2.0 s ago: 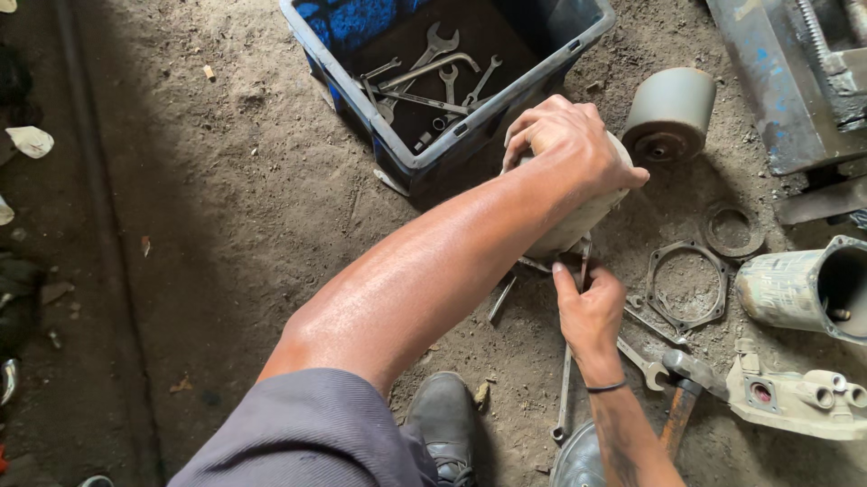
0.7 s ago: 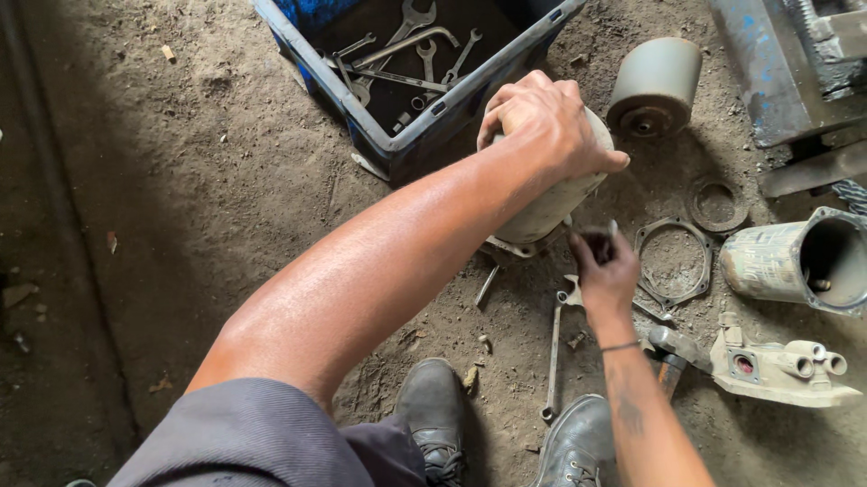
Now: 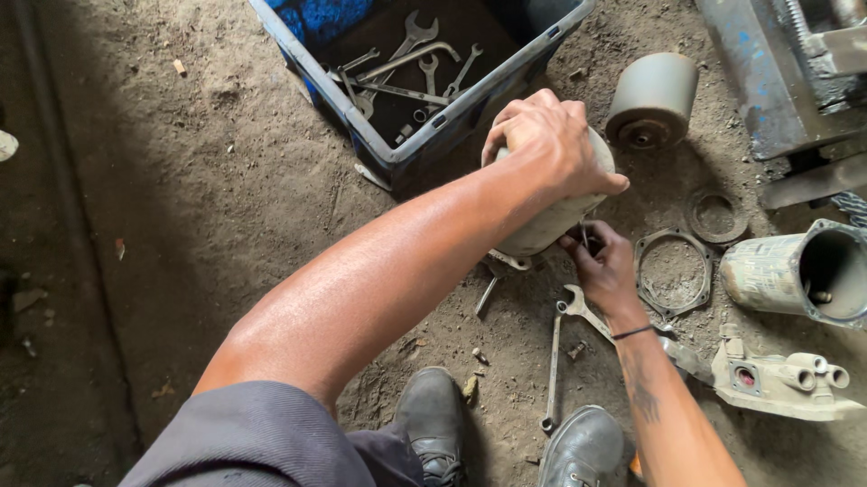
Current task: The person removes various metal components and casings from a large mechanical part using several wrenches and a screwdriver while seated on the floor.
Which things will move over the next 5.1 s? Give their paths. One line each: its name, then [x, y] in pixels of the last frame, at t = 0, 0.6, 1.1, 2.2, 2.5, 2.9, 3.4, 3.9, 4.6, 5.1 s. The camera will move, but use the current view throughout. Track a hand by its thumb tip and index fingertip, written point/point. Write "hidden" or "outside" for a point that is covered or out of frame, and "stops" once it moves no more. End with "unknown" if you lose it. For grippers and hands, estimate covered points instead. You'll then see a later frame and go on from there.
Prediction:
beige cylindrical metal casing with closed top: [549, 196] [551, 205] [546, 206] [524, 233] [509, 224] [515, 221] [514, 225] stops
small open-end wrench: [585, 239] [434, 317] hidden hidden [434, 311] [443, 315] hidden hidden [450, 316] [409, 333]
left hand: [627, 190]/[554, 112] [627, 195]/[551, 114] [625, 202]/[552, 123] [525, 305]/[562, 185] [508, 294]/[545, 177] [515, 291]/[548, 175] [515, 294]/[548, 180] stops
right hand: [565, 241]/[567, 235] [450, 272]/[444, 277] [447, 252]/[439, 255] [410, 298]/[405, 292] [427, 303]/[413, 316] [444, 318]/[431, 335] [391, 289]/[384, 289] [392, 287]/[386, 281] [446, 308]/[435, 330] [415, 318]/[393, 327]

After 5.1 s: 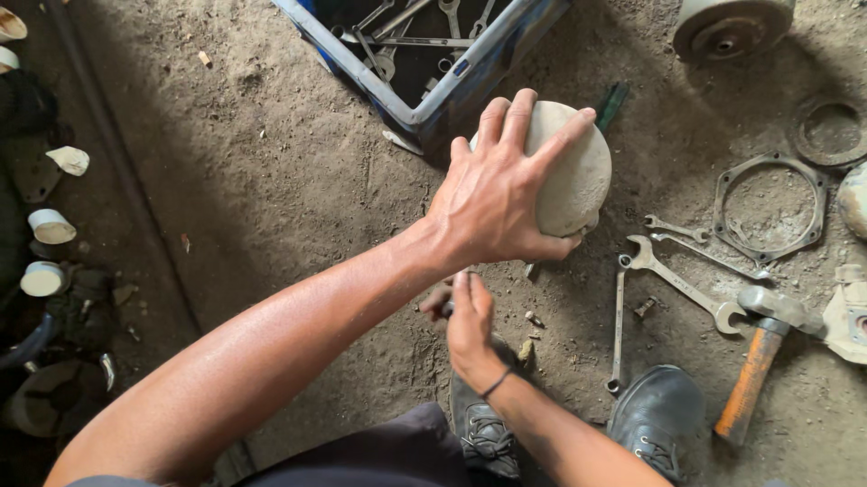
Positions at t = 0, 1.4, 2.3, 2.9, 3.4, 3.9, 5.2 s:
small open-end wrench: [458, 291] hidden [425, 291] [398, 223] [417, 266] [435, 309] hidden
right hand: [463, 276]/[442, 286] [446, 254]/[443, 240] [437, 265]/[423, 257] [437, 215]/[408, 207] [498, 278]/[490, 297] [448, 280]/[425, 290] [499, 278]/[493, 302]

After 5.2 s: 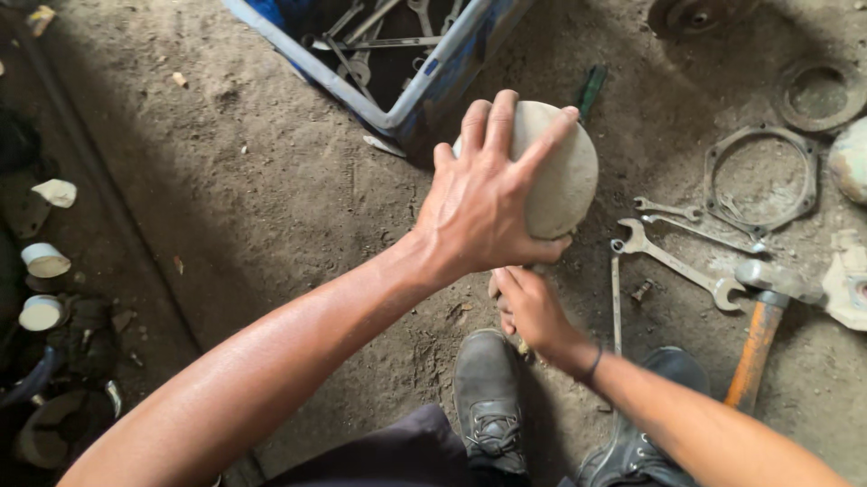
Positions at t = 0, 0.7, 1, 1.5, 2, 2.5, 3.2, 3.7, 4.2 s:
small open-end wrench: hidden [438, 311] [430, 298] [450, 293] [468, 288] [481, 282] [500, 273] [456, 293] [441, 303]
right hand: [501, 271]/[497, 296] [447, 285]/[426, 297] [444, 267]/[423, 275] [457, 265]/[440, 284] [469, 294]/[457, 313] [420, 257]/[405, 254] [504, 275]/[501, 299] [461, 284]/[442, 297] [449, 280]/[429, 292]

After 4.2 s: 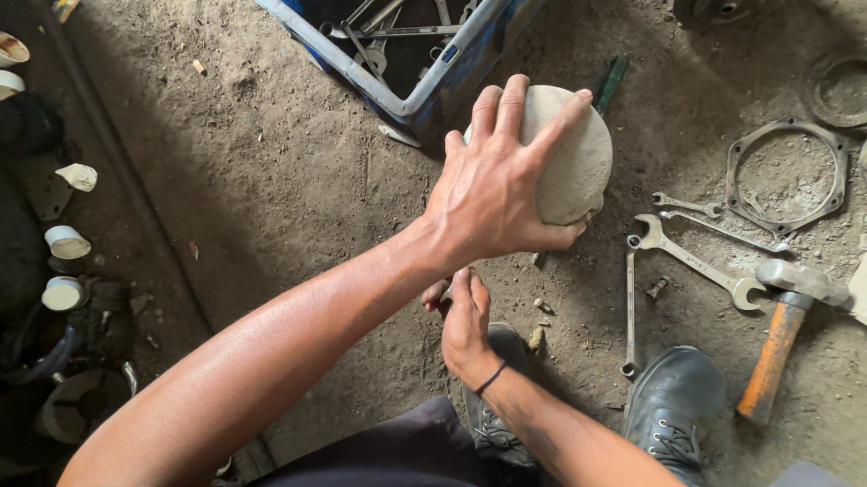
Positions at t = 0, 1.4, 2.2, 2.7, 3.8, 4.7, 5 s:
small open-end wrench: [451, 291] [493, 276] [403, 224] [506, 269] [440, 298] [514, 272] [542, 276]
right hand: [460, 268]/[439, 280] [498, 281]/[483, 302] [443, 218]/[415, 209] [507, 271]/[499, 295] [456, 270]/[431, 271] [521, 281]/[522, 305] [557, 295]/[543, 302]

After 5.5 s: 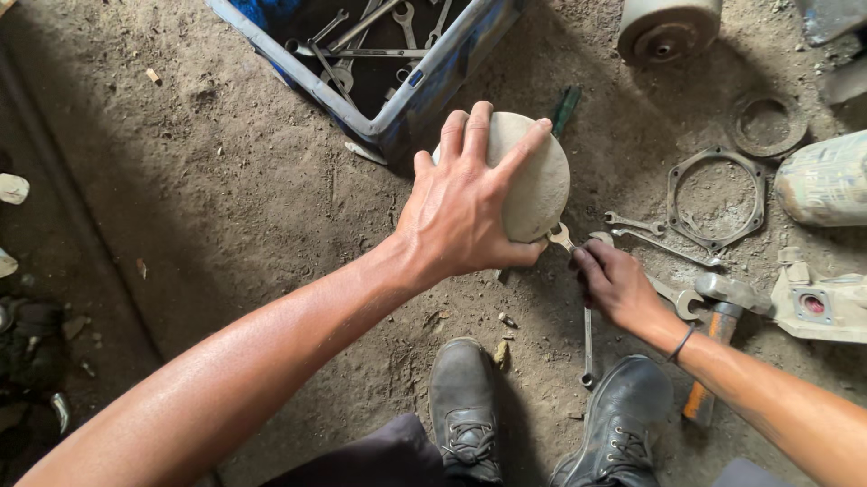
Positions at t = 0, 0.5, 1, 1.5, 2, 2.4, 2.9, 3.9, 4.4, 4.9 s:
beige cylindrical metal casing with closed top: [515, 180] [512, 179] [512, 177] [501, 184] [506, 188] [511, 184] [508, 185] [505, 190] [507, 193] [505, 204]
small open-end wrench: [573, 250] [561, 223] [584, 221] [535, 289] [509, 291] [570, 238] [542, 295] [574, 245] [566, 205] [541, 88]
left hand: [527, 255]/[546, 122] [516, 255]/[537, 119] [499, 259]/[540, 121] [473, 256]/[556, 134] [509, 270]/[547, 121] [500, 261]/[551, 129] [500, 261]/[547, 126] [497, 266]/[554, 143] [500, 261]/[552, 138] [486, 275]/[553, 159]
right hand: [578, 255]/[579, 265] [571, 226]/[581, 218] [588, 220]/[610, 216] [536, 277]/[529, 287] [518, 258]/[505, 268] [593, 249]/[582, 238] [538, 269]/[528, 278] [573, 247]/[587, 248] [564, 206]/[571, 213] [524, 134]/[541, 119]

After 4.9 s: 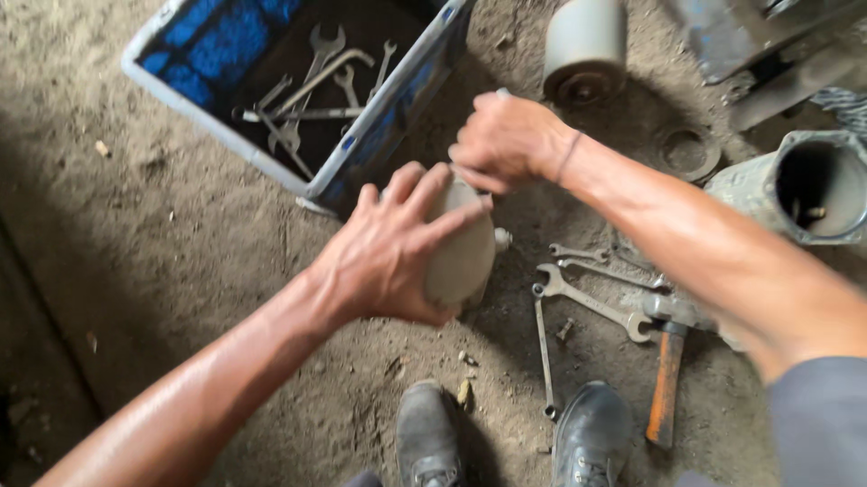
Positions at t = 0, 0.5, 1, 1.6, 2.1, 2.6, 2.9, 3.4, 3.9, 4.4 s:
beige cylindrical metal casing with closed top: [450, 246] [452, 247] [451, 274] [452, 272] [450, 275] [454, 278] [457, 282] [456, 281] [460, 277] [464, 274]
small open-end wrench: [481, 135] [522, 260] [498, 309] [496, 267] [511, 274] [512, 276] [504, 277] [512, 239] [519, 198] [510, 278]
left hand: [439, 314]/[488, 203] [430, 316]/[504, 208] [413, 363]/[499, 218] [417, 343]/[502, 218] [408, 348]/[512, 238] [424, 366]/[510, 237] [460, 354]/[494, 233] [468, 350]/[497, 235] [468, 344]/[495, 225] [470, 344]/[493, 223]
right hand: [470, 176]/[484, 162] [523, 260]/[537, 269] [495, 306]/[495, 317] [502, 297]/[495, 289] [508, 274]/[513, 280] [509, 274]/[508, 276] [504, 280]/[505, 282] [511, 264]/[507, 249] [499, 261]/[516, 249] [510, 288]/[514, 290]

